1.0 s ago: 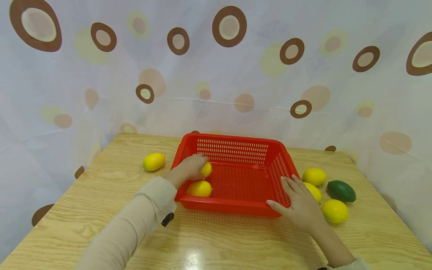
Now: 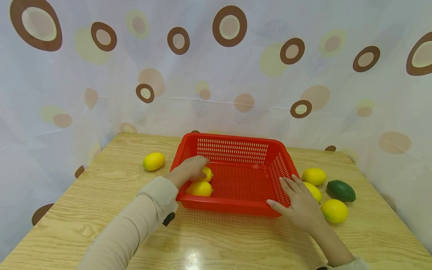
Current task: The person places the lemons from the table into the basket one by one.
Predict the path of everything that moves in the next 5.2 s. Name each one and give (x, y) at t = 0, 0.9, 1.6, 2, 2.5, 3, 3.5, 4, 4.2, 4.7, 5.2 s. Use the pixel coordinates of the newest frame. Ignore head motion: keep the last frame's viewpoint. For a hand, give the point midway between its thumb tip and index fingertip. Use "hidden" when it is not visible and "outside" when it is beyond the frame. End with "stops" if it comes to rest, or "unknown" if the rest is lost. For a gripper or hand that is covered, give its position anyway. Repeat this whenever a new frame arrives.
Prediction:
left hand: (214, 169) (211, 162) (205, 155) (200, 153) (192, 149) (183, 147) (174, 149) (169, 153) (168, 154) (167, 156) (166, 158)

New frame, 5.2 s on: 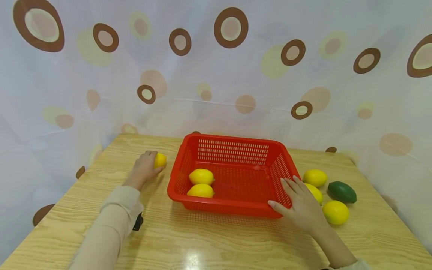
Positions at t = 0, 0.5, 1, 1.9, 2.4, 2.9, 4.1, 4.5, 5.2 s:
yellow lemon: (157, 161) (158, 161) (157, 161) (159, 161) (159, 162) (160, 163) (161, 158) (160, 155) (158, 151)

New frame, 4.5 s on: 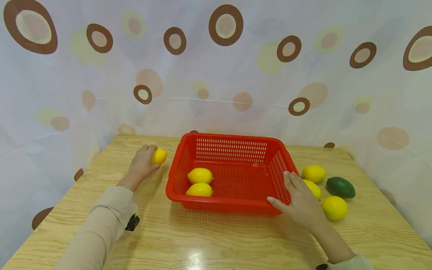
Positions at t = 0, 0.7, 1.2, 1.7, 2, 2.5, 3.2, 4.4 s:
yellow lemon: (157, 156) (156, 152) (157, 149) (157, 146) (159, 144) (164, 141) (168, 138) (179, 140)
left hand: (165, 156) (163, 151) (164, 148) (165, 145) (166, 143) (171, 141) (175, 138) (187, 139)

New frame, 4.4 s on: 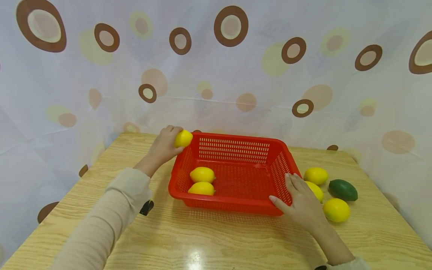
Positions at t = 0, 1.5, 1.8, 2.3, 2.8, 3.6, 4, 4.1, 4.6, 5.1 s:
yellow lemon: (182, 139) (198, 147) (200, 150) (202, 153) (206, 152) (206, 157) (204, 159) (204, 159) (212, 163) (212, 163)
left hand: (190, 138) (204, 145) (206, 149) (209, 151) (213, 150) (213, 155) stops

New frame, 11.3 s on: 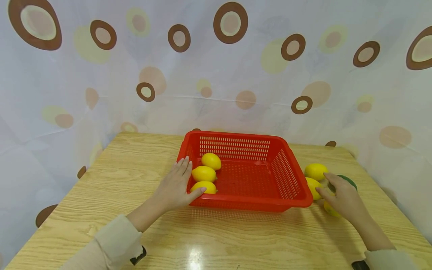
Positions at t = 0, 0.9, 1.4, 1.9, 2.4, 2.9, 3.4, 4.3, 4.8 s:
yellow lemon: (312, 188) (312, 188) (310, 187) (310, 186) (311, 186) (311, 185) (311, 184) (316, 176) (317, 174)
right hand: (320, 180) (310, 183) (308, 184) (307, 183) (307, 183) (308, 183) (310, 181) (316, 176) (317, 172)

